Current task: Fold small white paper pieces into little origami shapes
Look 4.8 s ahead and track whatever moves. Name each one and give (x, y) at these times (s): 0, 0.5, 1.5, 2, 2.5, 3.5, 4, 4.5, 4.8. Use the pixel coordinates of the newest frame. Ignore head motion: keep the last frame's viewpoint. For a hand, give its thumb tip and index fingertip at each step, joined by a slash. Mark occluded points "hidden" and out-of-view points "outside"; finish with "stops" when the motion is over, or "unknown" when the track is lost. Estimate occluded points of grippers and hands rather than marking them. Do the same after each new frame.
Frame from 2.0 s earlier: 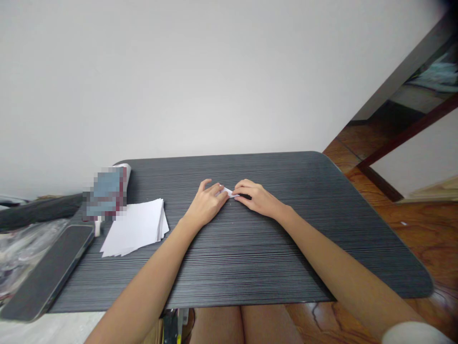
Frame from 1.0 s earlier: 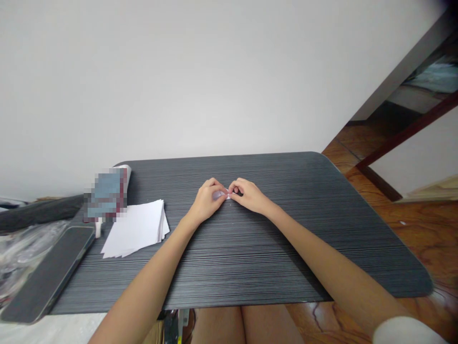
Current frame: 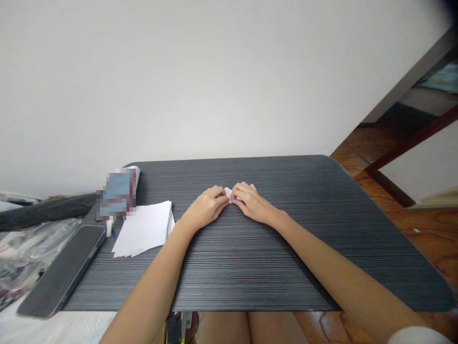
left hand: (228, 203)/(231, 204) (229, 203)/(231, 204) (219, 199)/(224, 200) (222, 198)/(226, 196) (222, 198)/(224, 196) (226, 197)/(224, 197) (226, 198)/(230, 191) (234, 203)/(231, 186) (234, 200)/(232, 185)
right hand: (234, 200)/(234, 204) (233, 200)/(233, 203) (238, 195)/(236, 200) (241, 189)/(237, 191) (239, 193)/(232, 193) (238, 195)/(234, 189) (237, 194)/(233, 190) (237, 196)/(233, 194) (235, 197)/(232, 194)

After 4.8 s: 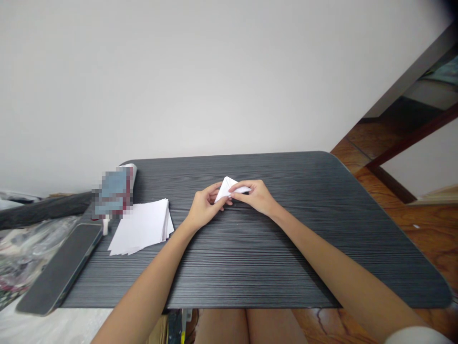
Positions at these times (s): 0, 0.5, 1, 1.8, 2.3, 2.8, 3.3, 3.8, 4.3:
small folded white paper triangle: (228, 188) (229, 189) (230, 190) (226, 191) (226, 193) (224, 194) (224, 195) (226, 198) (230, 191)
left hand: (231, 198)/(229, 183) (233, 198)/(234, 202) (233, 203)/(229, 185) (229, 199)/(224, 177) (235, 202)/(229, 187) (232, 200)/(228, 189) (234, 203)/(228, 192) (235, 205)/(231, 194) (229, 198)/(227, 186)
right hand: (232, 195)/(229, 192) (230, 197)/(229, 194) (233, 197)/(231, 195) (237, 196)/(231, 189) (236, 197)/(232, 195) (238, 199)/(230, 191) (239, 201)/(233, 198) (237, 203)/(231, 192) (238, 195)/(241, 198)

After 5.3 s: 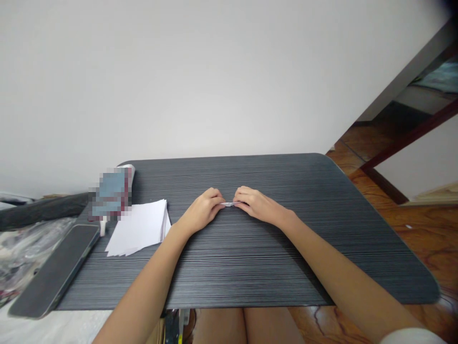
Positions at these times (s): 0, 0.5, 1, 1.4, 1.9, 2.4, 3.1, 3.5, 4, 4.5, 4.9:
small folded white paper triangle: (228, 204) (229, 198) (232, 207) (234, 208) (230, 199) (230, 198) (231, 189) (232, 192) (232, 200) stops
left hand: (225, 205)/(226, 207) (225, 202)/(223, 203) (225, 208)/(228, 210) (229, 212)/(231, 213) (227, 204)/(226, 204) (224, 200)/(225, 191) (224, 194)/(227, 188) (224, 194)/(229, 192) (226, 197)/(229, 192) (222, 195)/(226, 193) (217, 192)/(222, 192)
right hand: (235, 204)/(233, 208) (234, 203)/(236, 202) (238, 207)/(235, 210) (238, 208)/(236, 211) (236, 201)/(235, 204) (238, 200)/(229, 190) (238, 190)/(232, 188) (238, 192)/(234, 190) (239, 194)/(232, 191) (244, 190)/(240, 192) (244, 190)/(239, 190)

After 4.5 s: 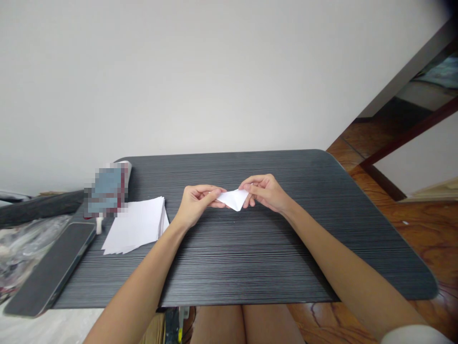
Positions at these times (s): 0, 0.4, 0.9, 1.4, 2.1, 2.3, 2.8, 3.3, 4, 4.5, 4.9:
left hand: (221, 192)/(225, 190) (215, 189)/(220, 189) (224, 196)/(226, 196) (231, 201)/(234, 203) (233, 201)/(236, 202) (232, 201)/(235, 201) (232, 196)/(235, 195) (231, 197)/(234, 196) (231, 197)/(236, 198) (231, 197)/(237, 201) (223, 188)/(222, 185)

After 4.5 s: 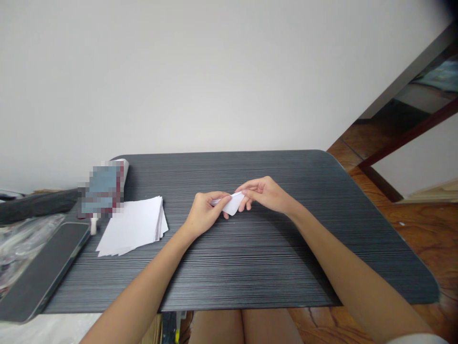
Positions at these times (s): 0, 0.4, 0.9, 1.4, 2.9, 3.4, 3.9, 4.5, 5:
small folded white paper triangle: (233, 203) (233, 193) (235, 193) (236, 193) (235, 198) (237, 198) (235, 198) stops
left hand: (232, 198)/(237, 202) (223, 188)/(222, 185) (220, 190)/(220, 187) (221, 187)/(217, 182) (228, 192)/(224, 193) (227, 194)/(227, 193) (227, 192)/(229, 192) (231, 198)/(233, 203) (225, 199)/(232, 189)
right hand: (239, 191)/(233, 195) (244, 186)/(239, 188) (246, 184)/(241, 186) (247, 184)/(240, 183) (246, 192)/(237, 190) (243, 185)/(240, 189) (241, 189)/(238, 190) (237, 192)/(236, 196) (242, 188)/(242, 193)

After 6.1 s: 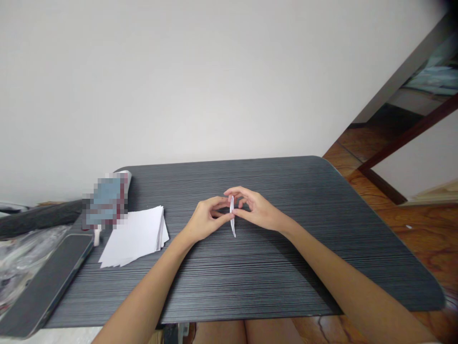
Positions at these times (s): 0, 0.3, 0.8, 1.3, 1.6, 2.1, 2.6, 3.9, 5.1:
small folded white paper triangle: (233, 216) (232, 213) (232, 213) (234, 214) (232, 212) (232, 208) (233, 197) stops
left hand: (234, 216)/(235, 202) (234, 214)/(233, 200) (234, 215)/(234, 201) (234, 217)/(235, 203) (234, 214)/(234, 201) (232, 211)/(235, 198) (226, 204)/(227, 191) (231, 208)/(228, 196) (218, 203)/(221, 191)
right hand: (235, 211)/(224, 195) (234, 211)/(224, 193) (234, 212)/(225, 191) (232, 211)/(229, 192) (233, 209)/(232, 209) (230, 209)/(236, 200) (234, 206)/(235, 185) (235, 210)/(228, 187) (240, 207)/(234, 189)

